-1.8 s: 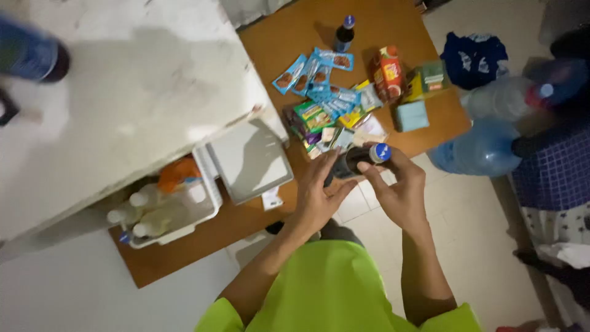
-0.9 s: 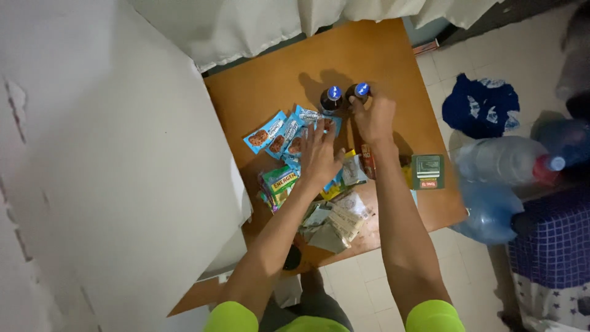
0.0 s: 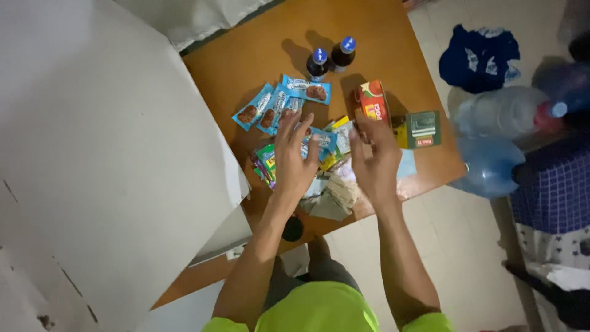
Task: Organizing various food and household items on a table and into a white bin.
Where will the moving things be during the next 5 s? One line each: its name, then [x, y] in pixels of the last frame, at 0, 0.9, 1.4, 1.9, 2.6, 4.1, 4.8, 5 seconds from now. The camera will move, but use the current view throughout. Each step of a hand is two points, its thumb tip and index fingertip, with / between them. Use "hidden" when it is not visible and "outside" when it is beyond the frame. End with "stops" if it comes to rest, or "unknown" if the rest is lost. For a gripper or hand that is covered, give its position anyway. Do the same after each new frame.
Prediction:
green Energen sachet: [267, 160] [267, 160] [267, 160] [267, 160] [274, 158] [266, 223] [263, 222] [267, 215]
grey wiping cloth: [328, 207] [328, 207] [328, 207] [328, 207] hidden [310, 205] [302, 207] [259, 230]
left hand: [315, 137]/[311, 115] [273, 285]/[276, 275] [244, 307]/[245, 294] [253, 285]/[253, 268] [250, 286]/[250, 271] [249, 255]/[256, 241] [238, 254]/[253, 244] [240, 265]/[252, 248]
right hand: [355, 134]/[361, 119] [312, 263]/[314, 252] [277, 271]/[277, 260] [257, 201]/[261, 184] [271, 184]/[276, 178] [304, 238]/[306, 224] [298, 265]/[299, 266] [247, 295]/[250, 294]

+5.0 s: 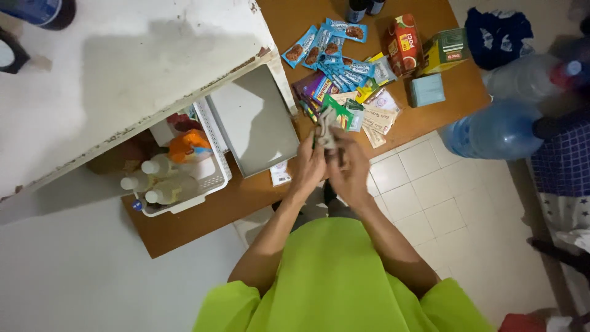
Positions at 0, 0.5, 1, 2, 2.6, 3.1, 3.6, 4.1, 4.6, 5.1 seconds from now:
green Energen sachet: [334, 114] [306, 142] [317, 139] [265, 176] [194, 246] [228, 215] [228, 199] [224, 202] [208, 227] [222, 206]
grey wiping cloth: [325, 129] [312, 115] [304, 124] [255, 202] [202, 224] [257, 207] [215, 208] [261, 182] [225, 207] [244, 198]
left hand: [321, 135]/[326, 132] [298, 147]/[319, 139] [291, 148]/[310, 143] [239, 168]/[260, 144] [175, 233]/[211, 203] [204, 225]/[227, 204] [207, 213]/[225, 201] [199, 205]/[214, 195] [189, 210]/[221, 181] [231, 210]/[209, 186]
right hand: [336, 145]/[340, 141] [315, 148]/[318, 120] [301, 162]/[306, 132] [251, 224]/[249, 196] [202, 249]/[192, 220] [230, 216]/[231, 212] [210, 232]/[203, 212] [240, 201]/[243, 198] [213, 231]/[198, 203] [229, 230]/[232, 211]

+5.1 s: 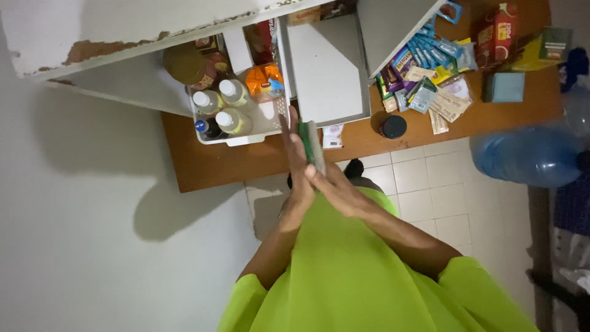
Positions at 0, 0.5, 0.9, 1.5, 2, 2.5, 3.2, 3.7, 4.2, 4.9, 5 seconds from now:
green Energen sachet: [305, 145] [337, 148] [349, 141] [355, 147] [338, 149] [237, 124] [245, 104] [247, 105] [259, 95] stops
grey wiping cloth: [315, 148] [377, 148] [345, 159] [409, 114] [390, 124] stops
purple Energen sachet: [402, 63] [402, 63] [402, 63] [402, 63] [402, 63] [402, 63] [402, 63] [402, 63] [402, 63] [402, 63] [390, 59]
left hand: [315, 151]/[299, 120] [318, 140]/[323, 135] [326, 138]/[339, 135] [330, 135]/[340, 133] [327, 148]/[335, 154] [242, 147]/[235, 136] [251, 114]/[253, 106] [247, 122]/[248, 112] [346, 126]/[346, 114] [394, 87]/[389, 83] [390, 86]/[380, 79]
right hand: [311, 171]/[304, 156] [355, 144]/[357, 131] [344, 170]/[348, 142] [395, 134]/[414, 112] [380, 128]/[387, 101] [270, 119]/[266, 122] [258, 101]/[251, 95] [268, 114]/[259, 99] [391, 113]/[394, 100] [399, 80]/[401, 74] [399, 82]/[401, 77]

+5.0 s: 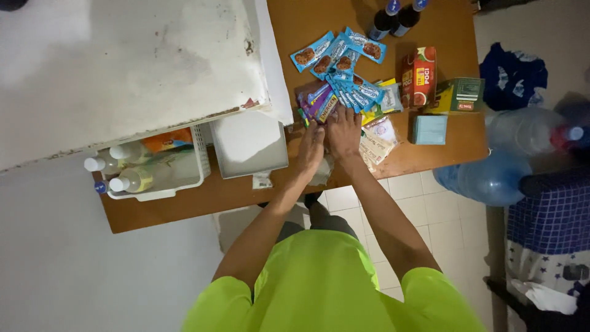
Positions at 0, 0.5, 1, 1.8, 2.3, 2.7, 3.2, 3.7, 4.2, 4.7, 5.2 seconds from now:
purple Energen sachet: [321, 102] [325, 104] [318, 130] [260, 192] [234, 204] [235, 206] [313, 191] [400, 58] [363, 12] [342, 14] [332, 21]
left hand: [321, 129]/[315, 119] [325, 128]/[326, 120] [307, 132]/[314, 138] [237, 198]/[249, 187] [200, 208]/[238, 198] [201, 211]/[231, 189] [309, 191]/[302, 187] [365, 93]/[356, 64] [370, 73]/[355, 50] [365, 87]/[352, 60] [359, 72]/[349, 48]
right hand: [331, 124]/[333, 118] [330, 133]/[332, 123] [325, 150]/[338, 136] [279, 217]/[280, 210] [216, 276]/[213, 262] [233, 256]/[230, 246] [324, 204]/[329, 194] [412, 73]/[419, 65] [374, 16]/[382, 17] [355, 29]/[370, 13] [386, 82]/[383, 69]

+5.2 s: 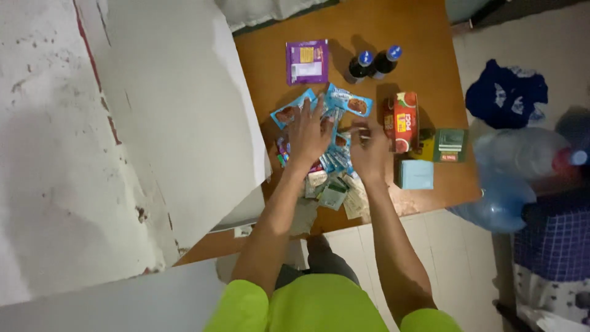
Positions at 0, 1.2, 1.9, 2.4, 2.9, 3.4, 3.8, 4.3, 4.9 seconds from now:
red Poci tea box: [402, 122] [402, 122] [402, 122] [400, 117] [395, 135] [275, 242] [198, 274] [183, 284] [214, 281]
left hand: [331, 120]/[320, 95] [298, 215]/[301, 199] [298, 221]/[299, 205] [332, 214]/[334, 197] [330, 214]/[328, 196] [273, 250]/[268, 224] [190, 281]/[195, 263] [167, 293]/[177, 267] [201, 287]/[209, 261]
right hand: [356, 134]/[354, 121] [340, 156]/[337, 142] [377, 160]/[396, 141] [387, 133]/[419, 119] [380, 153]/[409, 149] [288, 256]/[298, 232] [272, 259]/[276, 250] [265, 235]/[269, 222] [296, 218]/[300, 215]

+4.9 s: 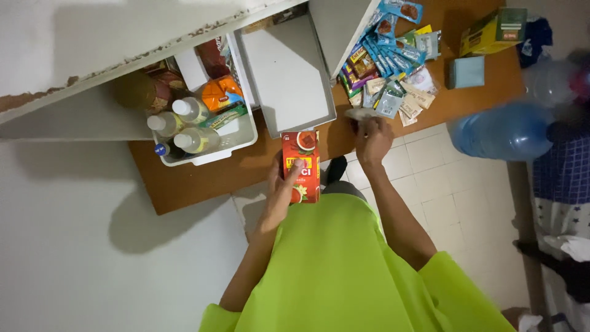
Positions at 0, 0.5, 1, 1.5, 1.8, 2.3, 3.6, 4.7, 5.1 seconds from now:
grey wiping cloth: [364, 115] [337, 138] [314, 140] [308, 143] [309, 128] [300, 137] [340, 163] [307, 136] [333, 128]
red Poci tea box: [301, 167] [318, 142] [294, 145] [293, 162] [298, 163] [294, 155] [263, 142] [298, 170] [305, 181]
left hand: [298, 161]/[295, 148] [302, 140]/[315, 134] [283, 140]/[288, 129] [312, 169]/[282, 129] [300, 160]/[293, 140] [278, 145]/[291, 135] [236, 144]/[259, 126] [291, 162]/[299, 149] [283, 167]/[316, 155]
right hand: [360, 125]/[363, 122] [340, 166]/[342, 145] [323, 170]/[319, 144] [338, 159]/[322, 149] [336, 155]/[319, 139] [315, 180]/[298, 166] [358, 163]/[353, 149] [318, 147]/[308, 114] [350, 114]/[338, 131]

